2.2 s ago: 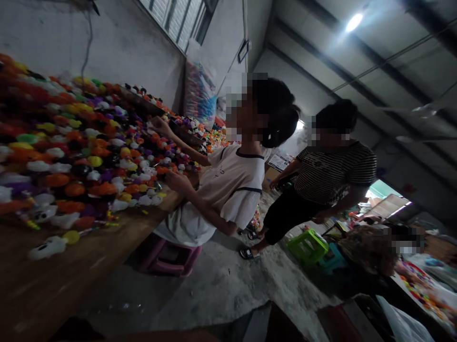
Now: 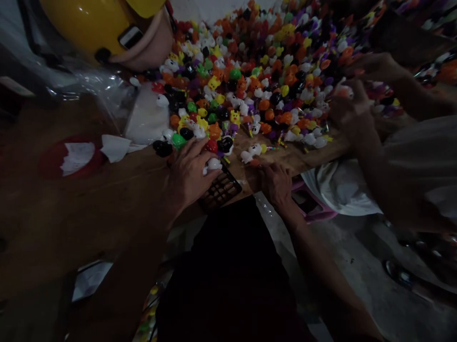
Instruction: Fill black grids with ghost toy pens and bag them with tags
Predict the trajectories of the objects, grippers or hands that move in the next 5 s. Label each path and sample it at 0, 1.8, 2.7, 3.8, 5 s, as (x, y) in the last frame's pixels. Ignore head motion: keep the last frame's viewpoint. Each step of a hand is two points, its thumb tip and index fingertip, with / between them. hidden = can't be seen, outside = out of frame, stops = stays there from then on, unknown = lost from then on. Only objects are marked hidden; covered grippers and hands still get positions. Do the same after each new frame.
white ghost pen with orange collar: (248, 157) hidden hidden hidden (200, 170)
white ghost pen with red-orange collar: hidden hidden (286, 139) (253, 219) (193, 192)
left hand: (215, 169)/(216, 161) (235, 152)/(240, 149) (236, 152)/(235, 154) (244, 224)/(255, 193) (200, 202)/(202, 199)

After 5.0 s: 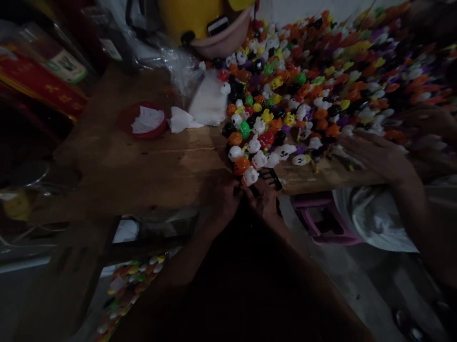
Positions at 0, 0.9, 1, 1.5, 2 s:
white ghost pen with black collar: hidden (324, 150) (322, 144) (289, 178) (280, 180)
left hand: (236, 189)/(239, 188) (248, 187)/(247, 182) stops
right hand: (239, 185)/(240, 187) (315, 166)/(312, 168) (317, 166)/(314, 168) (289, 188)/(292, 188) (281, 192)/(281, 194)

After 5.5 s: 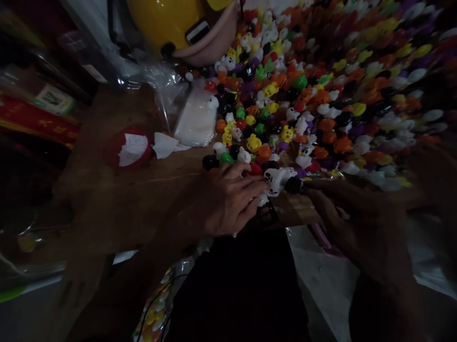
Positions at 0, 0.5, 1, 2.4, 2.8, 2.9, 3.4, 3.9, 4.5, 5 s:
black plastic grid: (261, 209) (260, 215) (250, 222) (264, 223) (257, 214) (257, 214) (261, 204) (256, 212) (258, 208) (250, 219)
white ghost pen with black collar: (274, 181) (274, 186) (273, 192) (275, 194) (281, 191) stops
white ghost pen with red collar: hidden hidden hidden hidden (347, 174) (344, 172) (294, 190) (302, 201) (302, 218) (266, 203)
left hand: (256, 196)/(270, 188) (248, 200)/(266, 198) (238, 166)/(258, 162) (251, 167)/(255, 160) (228, 234)/(224, 227) (228, 232)/(224, 225) (245, 212)/(243, 208) stops

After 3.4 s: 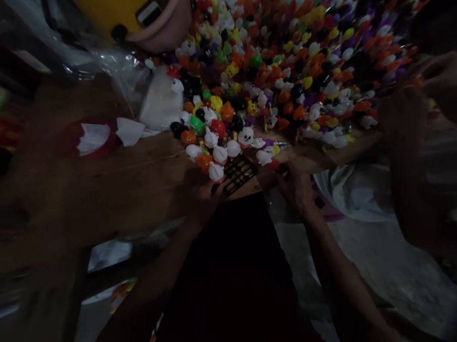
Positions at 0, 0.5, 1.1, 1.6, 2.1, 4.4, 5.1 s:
black plastic grid: (236, 173) (232, 179) (234, 177) (228, 188) (227, 187) (231, 181) (233, 177)
white ghost pen with red collar: (264, 157) (268, 161) (267, 175) (235, 170) (231, 172) (223, 177) (223, 177)
right hand: (276, 173)/(276, 170) (258, 183)/(256, 187) (250, 189)/(251, 187) (226, 179)/(226, 177) (224, 179)/(224, 178) (263, 141)/(262, 145) (290, 139)/(287, 141)

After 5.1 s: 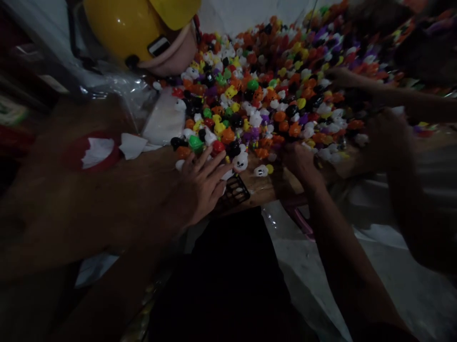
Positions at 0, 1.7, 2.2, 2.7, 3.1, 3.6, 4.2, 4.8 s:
black plastic grid: (230, 191) (222, 206) (228, 198) (232, 193) (227, 197) (229, 198) (225, 195) (225, 195)
orange pumpkin pen with purple collar: (279, 143) (233, 179) stops
orange pumpkin pen with white collar: hidden hidden (277, 159) (274, 156) (271, 170) (262, 173) (253, 176) (247, 172)
left hand: (224, 180)/(236, 164) (232, 184)/(241, 163) (240, 176)/(243, 164) (237, 176)/(239, 175) (234, 164)/(237, 165) (234, 174)/(238, 175) (59, 138)/(90, 112) (176, 159)/(186, 153)
right hand: (287, 153)/(285, 155) (228, 189)/(226, 188) (286, 160)/(281, 162) (283, 160)/(279, 163) (261, 185)/(262, 183) unknown

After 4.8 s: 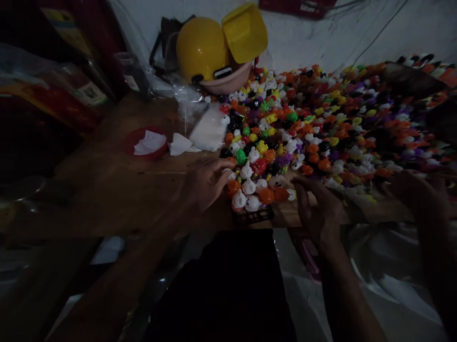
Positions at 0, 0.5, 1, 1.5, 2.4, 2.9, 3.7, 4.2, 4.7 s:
orange pumpkin pen with purple collar: hidden hidden hidden hidden hidden hidden (325, 170) (317, 164) (270, 211)
left hand: (227, 170)/(235, 166) (208, 155)/(220, 146) (236, 158)/(248, 155) (257, 166)/(265, 156) (266, 166)/(273, 155) (222, 224)/(218, 215) unknown
right hand: (295, 187)/(286, 184) (264, 170)/(262, 174) (268, 172)/(258, 175) (280, 177)/(266, 179) (332, 206)/(322, 200) (321, 189)/(321, 190) (321, 177)/(318, 175) (310, 185)/(309, 183) (248, 218)/(247, 220)

